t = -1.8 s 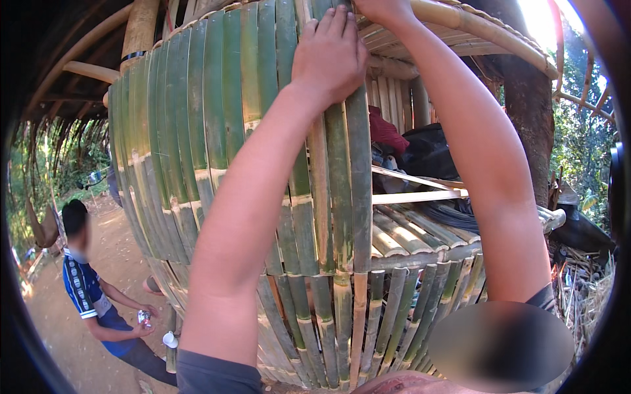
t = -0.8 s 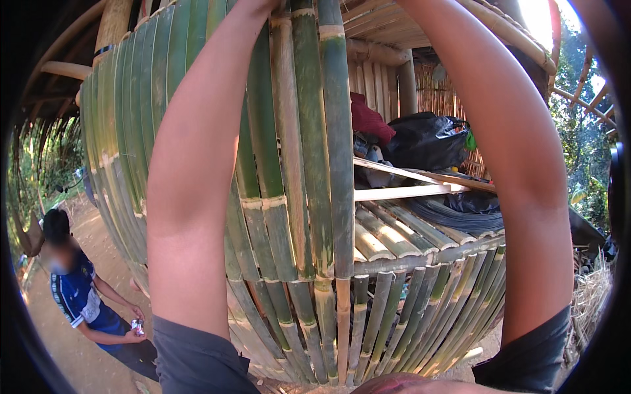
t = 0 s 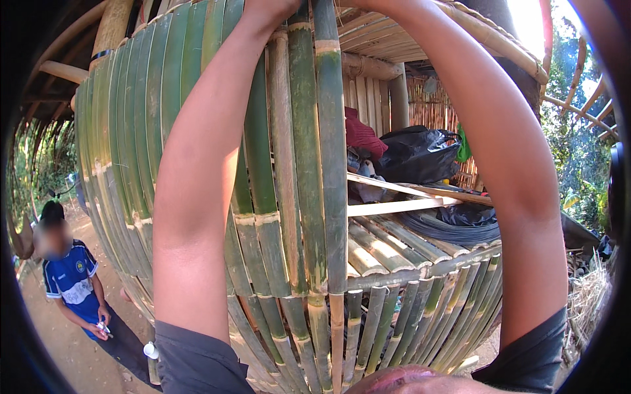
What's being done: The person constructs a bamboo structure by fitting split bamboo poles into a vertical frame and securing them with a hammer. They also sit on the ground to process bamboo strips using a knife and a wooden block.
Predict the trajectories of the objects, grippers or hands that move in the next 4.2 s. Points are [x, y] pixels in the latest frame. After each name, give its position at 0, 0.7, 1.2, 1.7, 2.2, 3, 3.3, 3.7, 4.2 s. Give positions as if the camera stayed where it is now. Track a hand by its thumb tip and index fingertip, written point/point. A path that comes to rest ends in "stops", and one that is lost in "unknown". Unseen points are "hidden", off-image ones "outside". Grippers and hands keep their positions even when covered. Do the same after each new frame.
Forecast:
wooden-handled hatchet: [449, 193] [449, 193] [449, 193] [444, 193] [455, 188] [485, 53] [437, 9] [429, 4] [431, 9]
right hand: outside outside [405, 88]/[400, 75] [452, 198]/[453, 192] [471, 172]/[471, 168] [394, 59]/[411, 60] [365, 42]/[381, 35] [362, 37]/[380, 31] [369, 30]/[383, 28]

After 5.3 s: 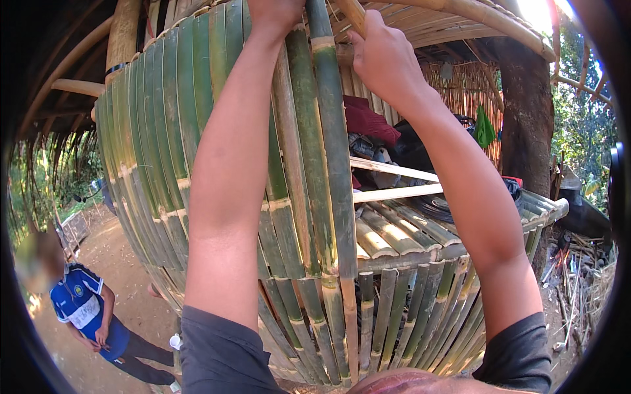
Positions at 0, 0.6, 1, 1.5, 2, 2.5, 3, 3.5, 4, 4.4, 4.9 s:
wooden-handled hatchet: [355, 14] [366, 88] [360, 37] [364, 22] [359, 31] [356, 4] [347, 3] outside outside outside outside
left hand: outside outside [345, 99]/[304, 57] [353, 118]/[322, 74] [351, 116]/[323, 74] [354, 127]/[323, 77] [356, 127]/[321, 76] unknown
right hand: [352, 30]/[371, 26] [317, 60]/[330, 57] [318, 60]/[348, 51] [344, 41]/[361, 48] [330, 51]/[348, 55] [359, 21]/[372, 33] [356, 19]/[370, 34] [358, 15]/[374, 23] [361, 6]/[374, 11] [359, 13]/[373, 17] [366, 16]/[377, 16]

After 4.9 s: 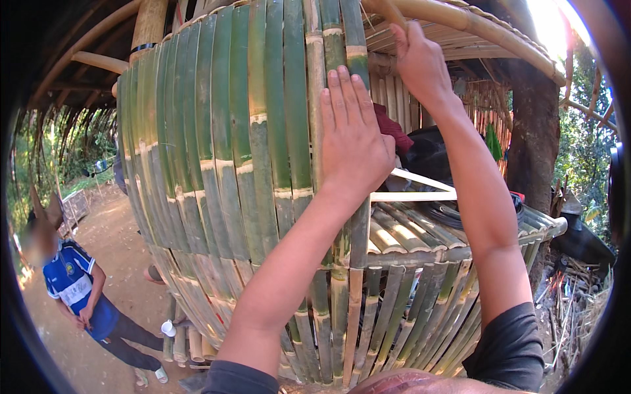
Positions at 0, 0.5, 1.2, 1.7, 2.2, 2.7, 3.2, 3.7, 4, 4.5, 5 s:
wooden-handled hatchet: [391, 13] [390, 19] [508, 108] outside [414, 377] [416, 295] [393, 283] [387, 288] [386, 300] [412, 366] [418, 382]
left hand: [377, 131]/[351, 79] [374, 132]/[350, 80] [375, 132]/[356, 86] [342, 278]/[311, 255] [360, 284]/[345, 260] [357, 287]/[343, 266] [358, 291]/[350, 276] [358, 298]/[352, 284] [359, 302]/[351, 283] [363, 286]/[339, 262] [371, 297]/[348, 283]
right hand: [394, 30]/[404, 31] [398, 26]/[407, 28] [504, 50]/[493, 40] outside [414, 388]/[413, 392] [425, 317]/[428, 303] [406, 303]/[414, 285] [399, 310]/[410, 291] [396, 317]/[407, 297] [408, 382]/[407, 380] outside

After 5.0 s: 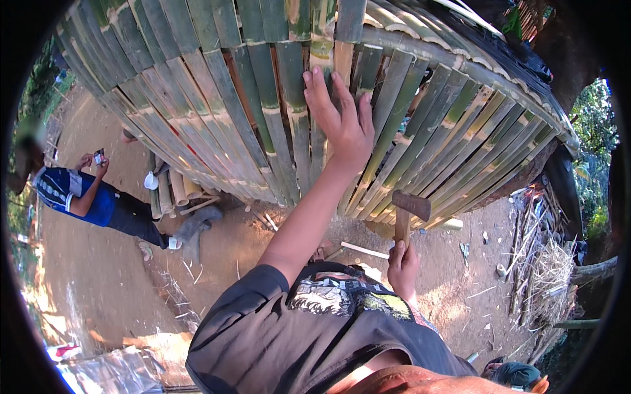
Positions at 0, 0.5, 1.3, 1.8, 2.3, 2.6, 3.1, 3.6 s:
wooden-handled hatchet: [403, 223] [404, 196] [411, 241] [418, 271] [421, 289] [413, 304] [415, 306] [418, 307]
left hand: [367, 96]/[338, 72] [366, 92]/[342, 72] [330, 169]/[320, 148] [299, 354]/[299, 356] [313, 336]/[310, 337] [295, 338]/[297, 338] [334, 392]/[331, 392] [311, 367]/[312, 368]
right hand: [399, 242]/[395, 245] [398, 218]/[396, 218] [406, 259]/[401, 263] [418, 330]/[422, 337] [416, 295]/[418, 303] [413, 318]/[418, 319] [412, 344]/[416, 346] [416, 322]/[420, 322]

